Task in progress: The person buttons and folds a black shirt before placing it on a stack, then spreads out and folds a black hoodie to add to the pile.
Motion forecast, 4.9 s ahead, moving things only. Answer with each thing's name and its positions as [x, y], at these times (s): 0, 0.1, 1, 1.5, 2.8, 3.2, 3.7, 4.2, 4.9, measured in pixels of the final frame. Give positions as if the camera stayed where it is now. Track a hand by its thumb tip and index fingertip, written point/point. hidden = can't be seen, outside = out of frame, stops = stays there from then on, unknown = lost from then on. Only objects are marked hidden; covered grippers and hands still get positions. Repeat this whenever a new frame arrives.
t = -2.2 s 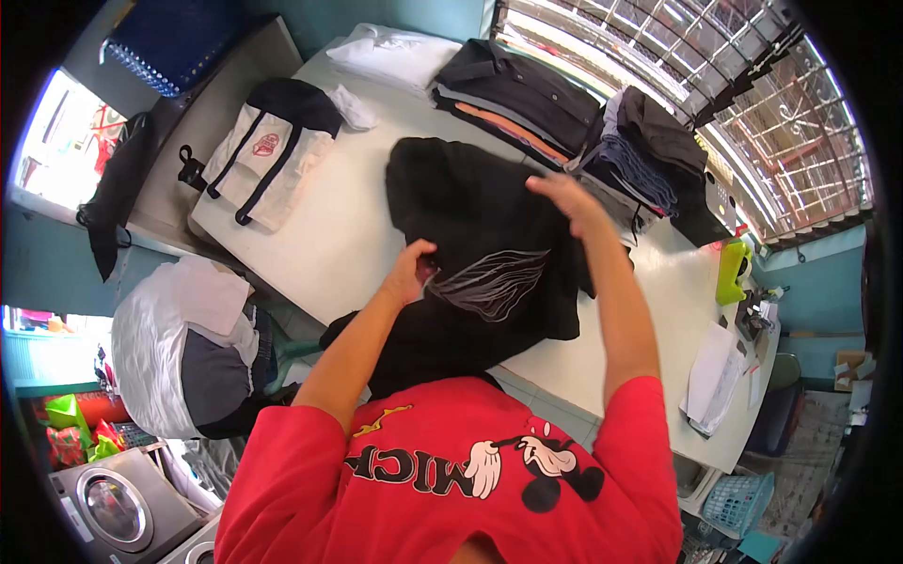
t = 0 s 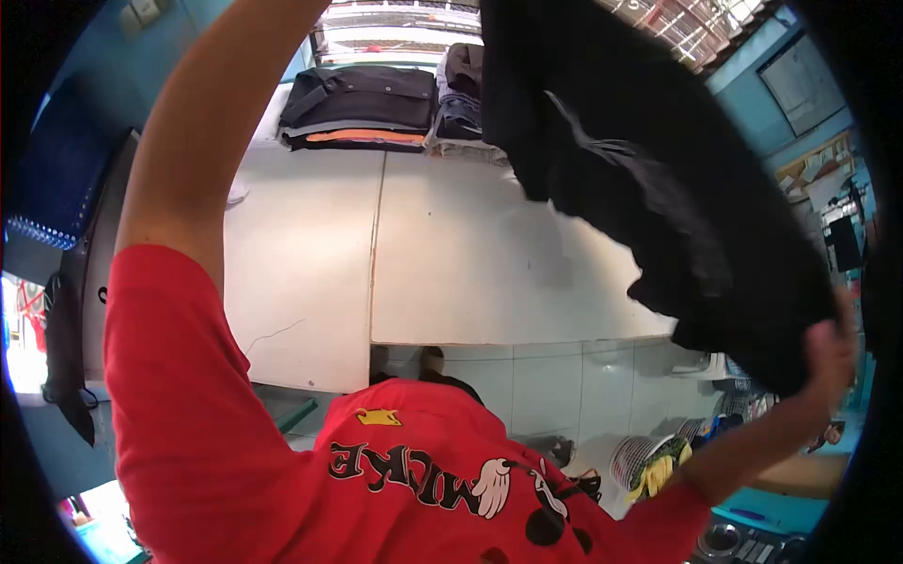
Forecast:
black hoodie: hidden hidden [411, 239] [436, 229] [412, 236] [404, 233] [408, 232] [411, 235] [413, 241]

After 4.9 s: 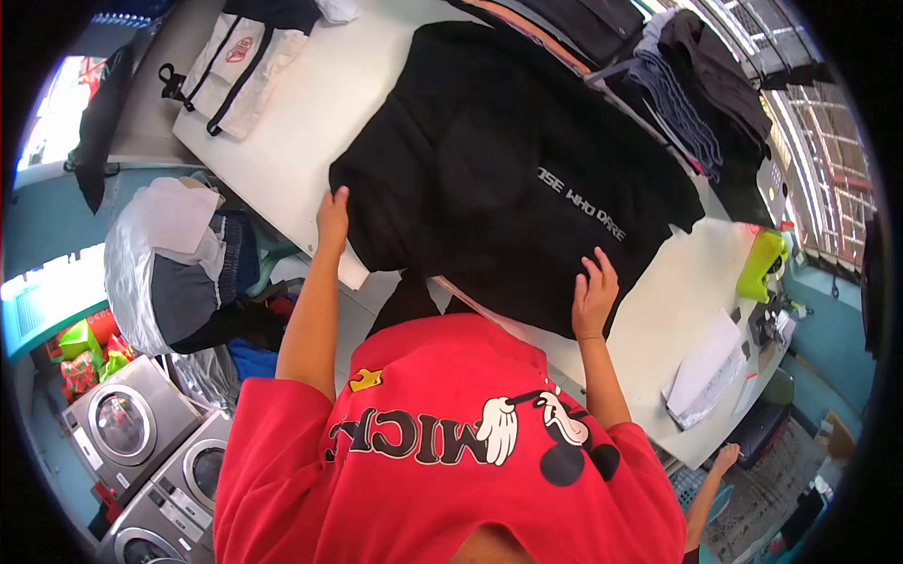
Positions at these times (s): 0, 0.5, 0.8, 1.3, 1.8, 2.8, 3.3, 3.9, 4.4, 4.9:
black hoodie: [501, 176] [503, 187] [501, 188] [504, 198] [512, 204] [509, 200] [504, 203] [487, 208] [531, 187] [540, 184]
left hand: [346, 188]/[336, 193] [354, 186]/[336, 179] [352, 188]/[337, 179] [313, 179]/[313, 168] [321, 212]/[318, 199] [417, 271]/[414, 252] [384, 308]/[385, 285] [286, 223]/[337, 218] [352, 156]/[354, 156] [334, 160]/[324, 158]
right hand: [584, 274]/[589, 260] [584, 351]/[587, 342] [586, 343]/[595, 335] [641, 345]/[636, 344] [618, 353]/[622, 347] [583, 349]/[593, 322] [592, 351]/[603, 335] [636, 322]/[646, 314] [654, 306]/[646, 304] [667, 276]/[665, 278]

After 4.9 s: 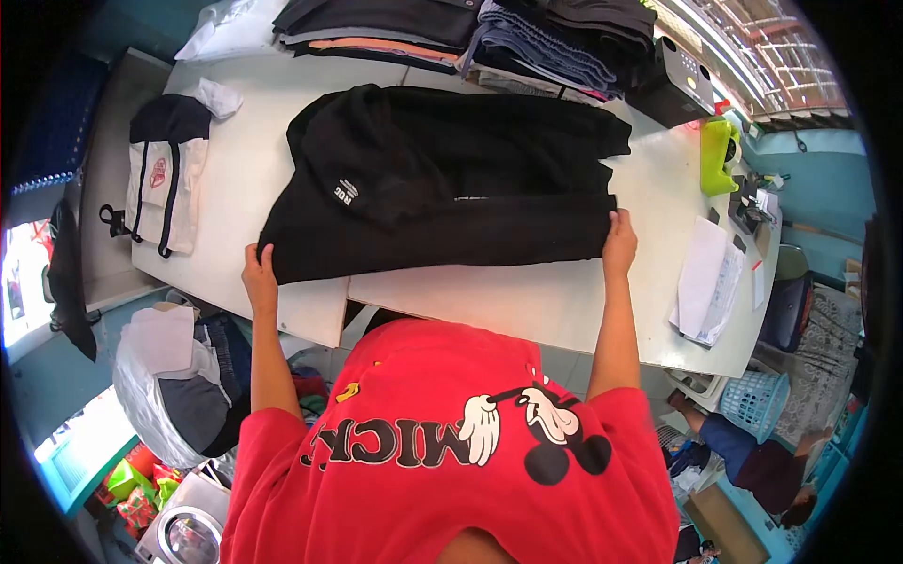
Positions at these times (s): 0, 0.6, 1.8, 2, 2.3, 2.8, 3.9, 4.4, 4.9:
black hoodie: [449, 186] [437, 200] [431, 200] [450, 201] [452, 200] [441, 200] [448, 202] [456, 183] [460, 188]
left hand: [265, 245]/[259, 246] [275, 257]/[265, 250] [271, 252]/[320, 245] [269, 260]/[310, 244] [288, 261]/[305, 251] [292, 262]/[297, 267] [345, 71]/[354, 65] [320, 98]/[308, 109] [297, 129]/[296, 135]
right hand: [618, 214]/[618, 216] [593, 237]/[603, 233] [618, 241]/[617, 220] [633, 270]/[629, 261] [613, 255]/[610, 252] [617, 245]/[621, 250] [617, 160]/[606, 165] [611, 176]/[622, 174] [651, 156]/[658, 150]

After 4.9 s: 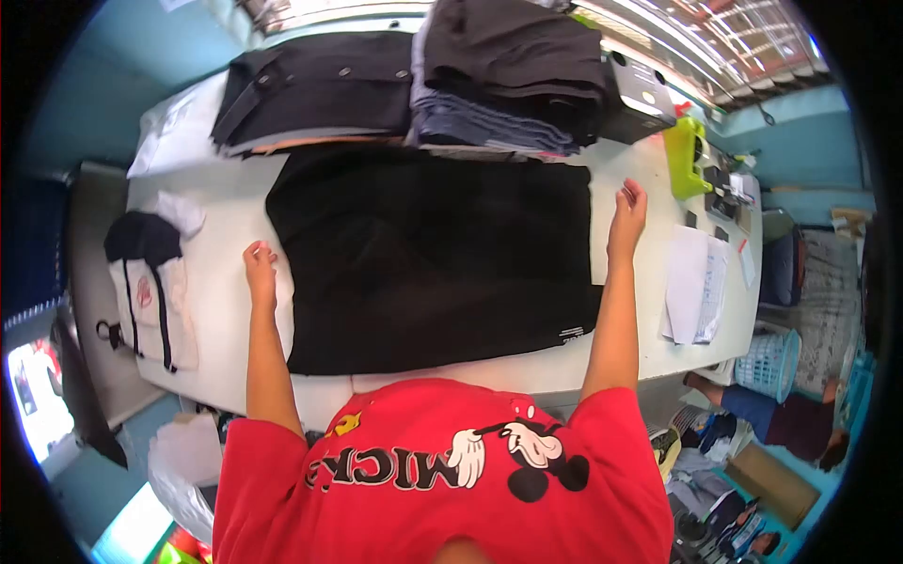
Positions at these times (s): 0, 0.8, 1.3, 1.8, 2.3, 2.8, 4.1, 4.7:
black hoodie: [435, 265] [407, 298] [411, 289] [405, 289] [410, 344] [413, 347] [411, 351] [401, 327]
left hand: [263, 243]/[264, 246] [288, 368]/[278, 365] [301, 242]/[284, 216] [283, 197]/[282, 186] [282, 418]/[270, 413] [297, 439]/[295, 425] [318, 372]/[295, 353] [286, 343]/[269, 326]
right hand: [617, 194]/[624, 184] [541, 321]/[545, 310] [541, 214]/[536, 192] [551, 222]/[547, 208] [569, 362]/[569, 356] [551, 379]/[556, 376] [519, 353]/[532, 329] [468, 272]/[463, 270]

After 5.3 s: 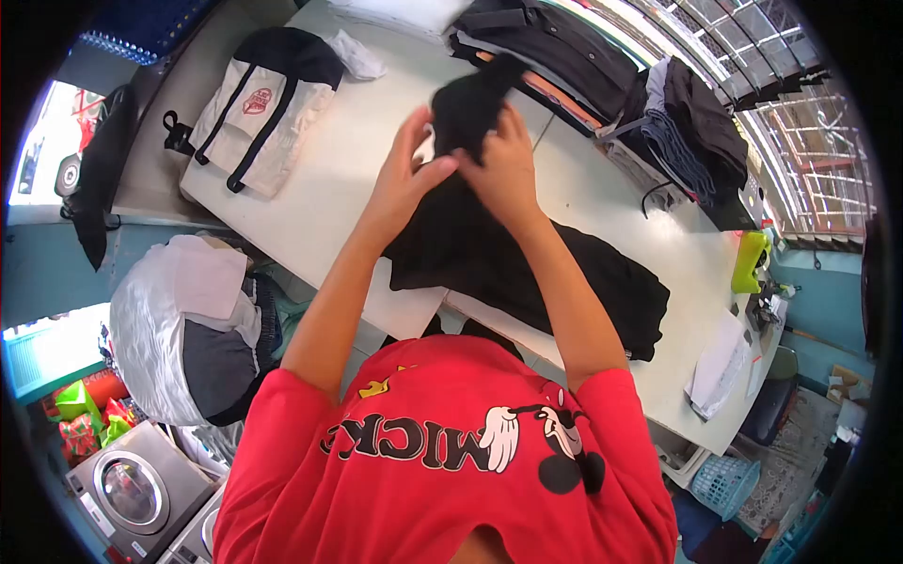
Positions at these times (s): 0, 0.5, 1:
black hoodie: [508, 268] [451, 220] [568, 287]
left hand: [448, 157]/[424, 112] [448, 441]/[572, 321] [493, 230]/[486, 237]
right hand: [465, 154]/[475, 132] [601, 397]/[606, 353] [769, 446]/[774, 438]

